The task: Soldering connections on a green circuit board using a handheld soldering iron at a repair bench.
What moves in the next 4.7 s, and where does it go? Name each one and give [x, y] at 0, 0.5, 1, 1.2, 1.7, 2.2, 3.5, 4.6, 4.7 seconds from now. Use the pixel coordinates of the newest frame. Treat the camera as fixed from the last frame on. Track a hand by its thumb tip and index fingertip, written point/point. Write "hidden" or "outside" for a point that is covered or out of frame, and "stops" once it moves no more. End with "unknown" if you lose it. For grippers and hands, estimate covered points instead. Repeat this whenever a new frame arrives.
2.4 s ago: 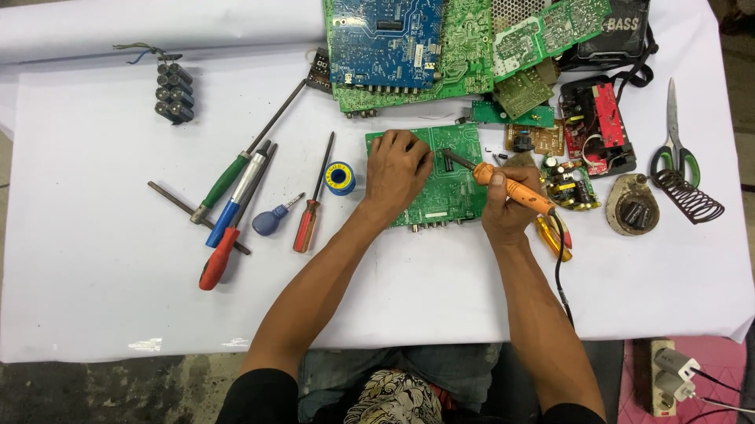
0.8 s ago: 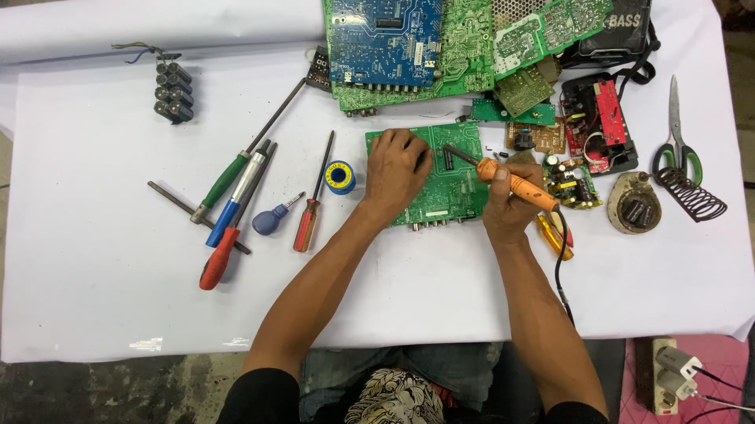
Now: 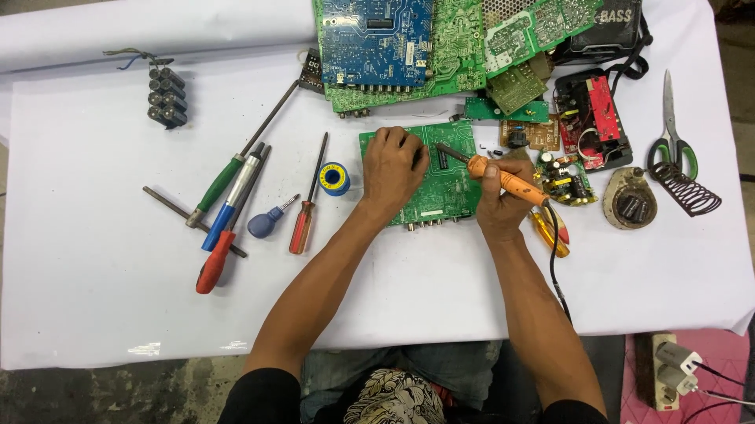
orange-handled soldering iron: [494, 174] [493, 175] [493, 174] [490, 175] [478, 185] [500, 178] [496, 182] stops
right hand: [494, 164]/[494, 164] [492, 164]/[492, 166] [496, 163]/[494, 164] [492, 166]/[491, 167] [473, 176]/[473, 180] [507, 167]/[502, 167] [499, 171]/[497, 171] stops

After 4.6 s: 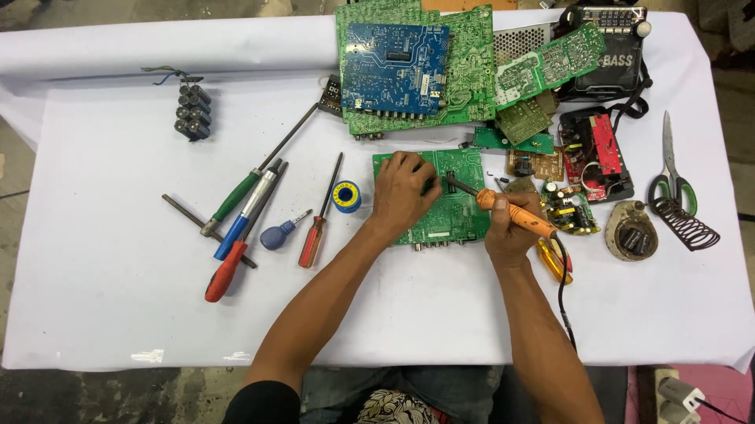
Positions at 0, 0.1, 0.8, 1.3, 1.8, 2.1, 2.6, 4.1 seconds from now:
orange-handled soldering iron: [501, 206] [502, 207] [505, 209] [503, 210] [502, 209] [502, 208] [495, 215] [546, 177]
right hand: [506, 196]/[502, 198] [504, 197]/[501, 199] [509, 201]/[506, 202] [507, 198]/[503, 200] [505, 198]/[501, 201] [507, 197]/[503, 199] [492, 204]/[492, 208] [538, 190]/[555, 164]

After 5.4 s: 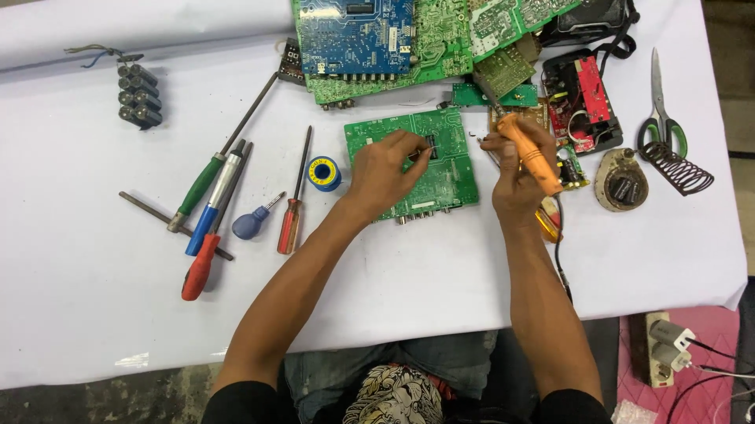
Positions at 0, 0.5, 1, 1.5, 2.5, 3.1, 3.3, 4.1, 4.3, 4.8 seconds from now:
orange-handled soldering iron: [519, 137] [521, 157] [531, 162] [530, 163] [528, 165] [527, 165] [527, 166] [524, 167] [530, 167] [531, 168]
left hand: [428, 151]/[426, 148] [435, 151]/[427, 152] [435, 148]/[432, 150] [438, 150]/[437, 154] [445, 150]/[442, 152] stops
right hand: [510, 144]/[511, 126] [521, 149]/[515, 140] [536, 149]/[525, 145] [531, 153]/[522, 153] [526, 153]/[519, 151] [526, 153]/[519, 153] [524, 154]/[517, 153] [522, 154]/[514, 155] [529, 154]/[521, 153] [532, 154]/[523, 154]

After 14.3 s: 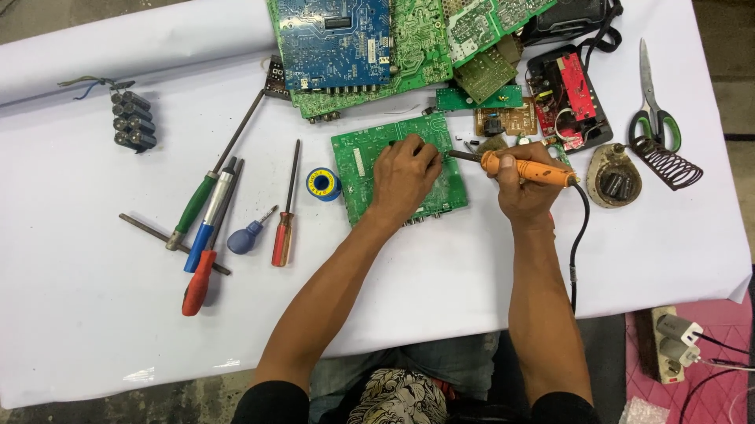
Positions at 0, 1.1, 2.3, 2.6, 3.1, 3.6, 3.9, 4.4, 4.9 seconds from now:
orange-handled soldering iron: [510, 166] [508, 167] [490, 145] [437, 147] [425, 152] [429, 152] [428, 154] [430, 155] [469, 148]
left hand: [435, 157]/[430, 161] [436, 155]/[430, 160] [435, 153]/[430, 153] [413, 160]/[413, 161] [395, 169]/[397, 171] [401, 171]/[401, 173] [401, 173]/[400, 175] [402, 174]/[401, 175] [384, 175]/[380, 176]
right hand: [512, 153]/[503, 155] [507, 155]/[499, 156] [471, 143]/[478, 124] [422, 158]/[425, 143] [410, 161]/[415, 145] [413, 160]/[419, 147] [413, 162]/[420, 147] [415, 162]/[424, 146] [467, 155]/[466, 133]

